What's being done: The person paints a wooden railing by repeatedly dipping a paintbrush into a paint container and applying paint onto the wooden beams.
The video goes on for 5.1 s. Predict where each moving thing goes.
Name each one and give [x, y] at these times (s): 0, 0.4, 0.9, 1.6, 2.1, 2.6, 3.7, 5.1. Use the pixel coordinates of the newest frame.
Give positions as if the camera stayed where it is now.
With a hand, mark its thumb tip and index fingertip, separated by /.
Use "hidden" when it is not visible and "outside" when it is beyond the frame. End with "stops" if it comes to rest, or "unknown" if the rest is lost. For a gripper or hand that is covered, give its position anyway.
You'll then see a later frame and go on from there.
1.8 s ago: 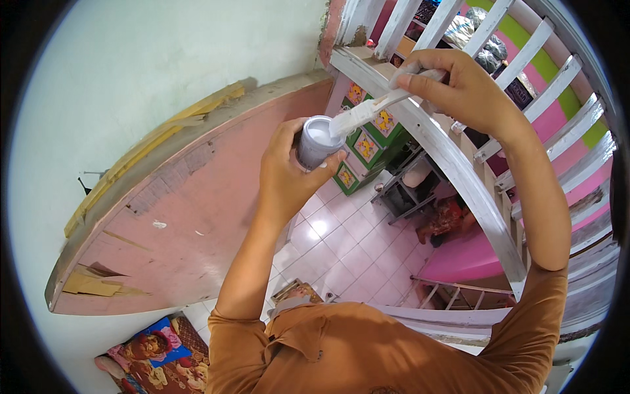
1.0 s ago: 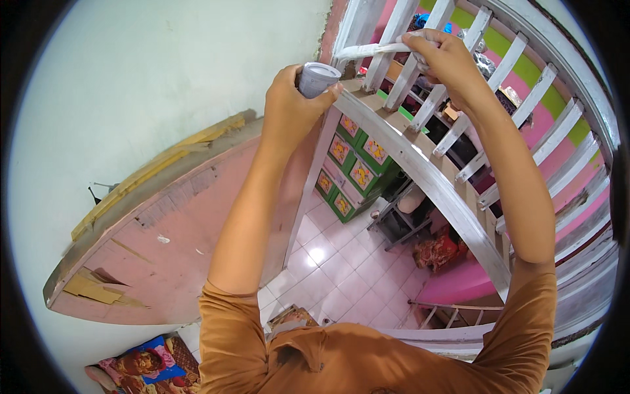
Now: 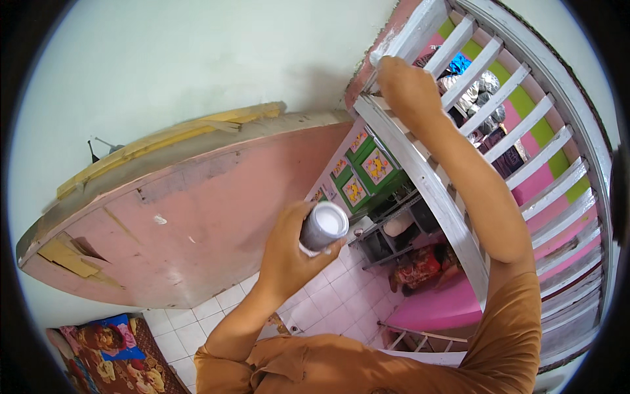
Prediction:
small gray paint container: [324, 227] [313, 257] [311, 267] [312, 266] [316, 266] [314, 267] [308, 265] [301, 268]
paint-covered paintbrush: [378, 56] [380, 50] [388, 30] outside outside outside hidden hidden
left hand: [337, 242]/[319, 210] [329, 273]/[309, 239] [326, 281]/[307, 248] [328, 281]/[309, 246] [330, 282]/[312, 247] [327, 284]/[309, 249] [323, 279]/[303, 245] [315, 284]/[297, 251]
right hand: [380, 72]/[387, 71] [389, 58]/[394, 54] [395, 43]/[399, 40] outside outside outside [402, 28]/[407, 26] [363, 59]/[374, 59]

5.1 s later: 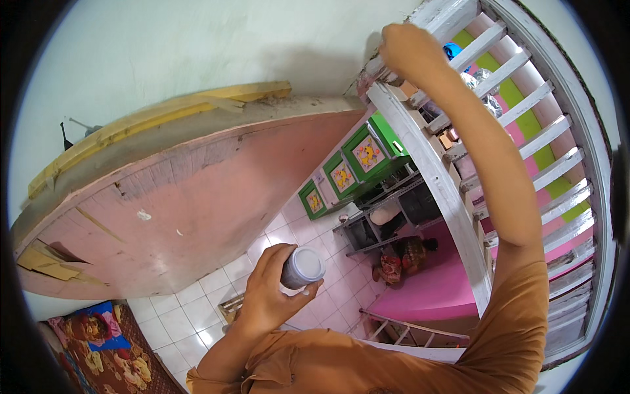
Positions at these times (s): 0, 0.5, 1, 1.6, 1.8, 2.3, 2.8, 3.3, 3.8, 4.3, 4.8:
small gray paint container: [302, 268] [305, 268] [307, 268] [312, 268] [312, 268] [315, 267] [315, 238] [333, 220] [354, 183] [377, 115] [364, 155]
paint-covered paintbrush: hidden hidden hidden hidden hidden hidden [413, 164] [396, 189] [420, 147] [444, 105] [410, 76]
right hand: [382, 44]/[393, 45] [392, 36]/[402, 37] [386, 44]/[395, 46] [425, 16]/[430, 21] [395, 42]/[396, 39] [431, 35]/[437, 40] [436, 146]/[433, 142] [407, 177]/[402, 180] [441, 131]/[435, 132] [469, 96]/[459, 107] [425, 70]/[423, 77]

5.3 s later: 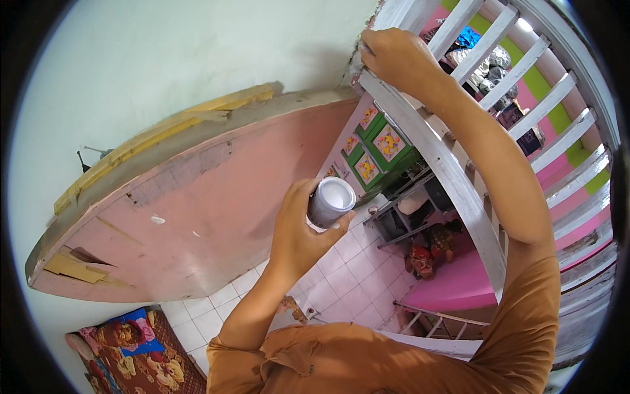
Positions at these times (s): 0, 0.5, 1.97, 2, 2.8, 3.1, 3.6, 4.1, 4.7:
small gray paint container: [330, 203] [323, 217] [321, 220] [321, 220] [320, 220] stops
paint-covered paintbrush: [361, 51] [352, 63] hidden hidden hidden hidden hidden hidden [370, 28]
left hand: [350, 217]/[325, 184] [340, 230]/[318, 198] [338, 233]/[317, 202] [338, 233]/[318, 202] [338, 236]/[317, 203] [336, 237]/[314, 204] [335, 237]/[315, 204] [338, 238]/[319, 205] [336, 239]/[318, 210]
right hand: [364, 52]/[376, 52] [357, 56]/[367, 51] [372, 28]/[385, 31] [368, 32]/[381, 35] [350, 56]/[358, 53] [346, 55]/[350, 52] [348, 63]/[354, 58] [369, 29]/[381, 30] [374, 36]/[386, 38]

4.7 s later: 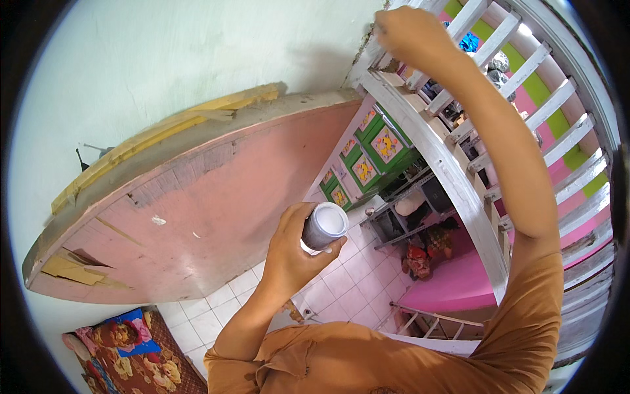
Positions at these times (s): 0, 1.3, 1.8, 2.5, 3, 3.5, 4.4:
small gray paint container: [324, 227] [330, 243] [346, 255] [403, 281] [403, 285] [407, 286] [414, 294]
paint-covered paintbrush: [375, 31] [424, 25] [484, 65] [568, 285] [537, 282] [562, 300] [588, 304]
left hand: [339, 241]/[321, 211] [344, 255]/[329, 226] [358, 269]/[345, 239] [402, 297]/[408, 268] [402, 301]/[409, 273] [405, 303]/[414, 275] [411, 309]/[421, 286]
right hand: [379, 39]/[391, 41] [438, 38]/[439, 34] [506, 65]/[502, 65] [567, 312]/[570, 302] [532, 302]/[543, 292] [555, 317]/[561, 312] [587, 308]/[589, 308]

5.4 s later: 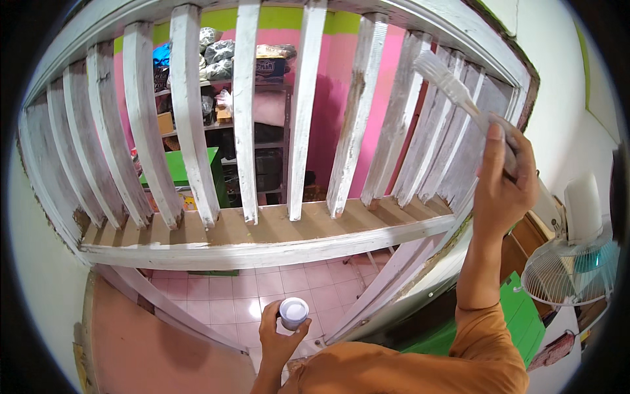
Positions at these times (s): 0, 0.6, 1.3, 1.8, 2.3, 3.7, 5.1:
small gray paint container: [292, 313] [290, 316] [281, 317] [278, 318] [277, 319] [268, 324] [268, 325]
paint-covered paintbrush: [469, 106] [441, 76] [394, 30] [428, 46] [254, 39] [232, 40] [104, 32]
left hand: [306, 320]/[286, 303] [303, 324]/[283, 305] [296, 325]/[273, 306] [292, 325]/[270, 308] [293, 325]/[267, 309] [285, 329]/[258, 314] [285, 331]/[257, 315]
right hand: [492, 127]/[494, 117] [465, 111]/[464, 90] [396, 55]/[391, 30] [448, 78]/[448, 58] [289, 72]/[261, 42] [248, 64]/[246, 37] [119, 76]/[103, 46]

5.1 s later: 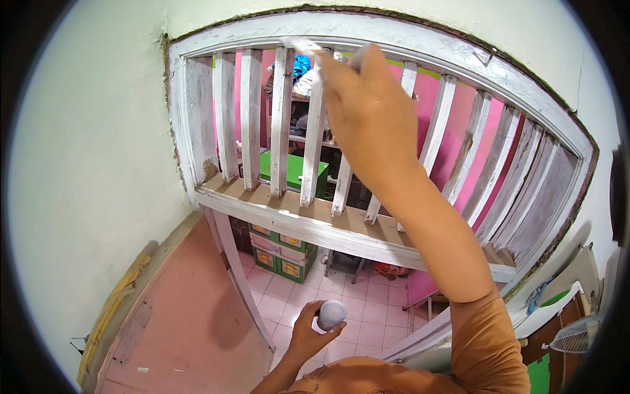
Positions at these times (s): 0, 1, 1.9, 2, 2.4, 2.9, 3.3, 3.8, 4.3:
small gray paint container: [331, 315] [305, 324] [338, 320] [342, 318] [351, 316] [360, 315] [382, 318] [406, 322] [407, 318]
paint-covered paintbrush: [320, 52] [273, 66] [508, 130] [533, 149] [539, 155] [499, 252] [475, 328] [470, 322] [444, 312]
left hand: [342, 326]/[327, 303] [320, 332]/[301, 314] [349, 331]/[338, 310] [351, 330]/[343, 308] [357, 330]/[350, 306] [365, 327]/[362, 306] [384, 330]/[384, 308] [406, 333]/[410, 309] [408, 330]/[412, 303]
right hand: [327, 87]/[320, 62] [288, 72]/[271, 84] [521, 165]/[512, 165] [540, 183]/[533, 184] [540, 191]/[531, 182] [507, 276]/[516, 254] [490, 341]/[488, 333] [491, 323]/[481, 324] [454, 307]/[453, 308]

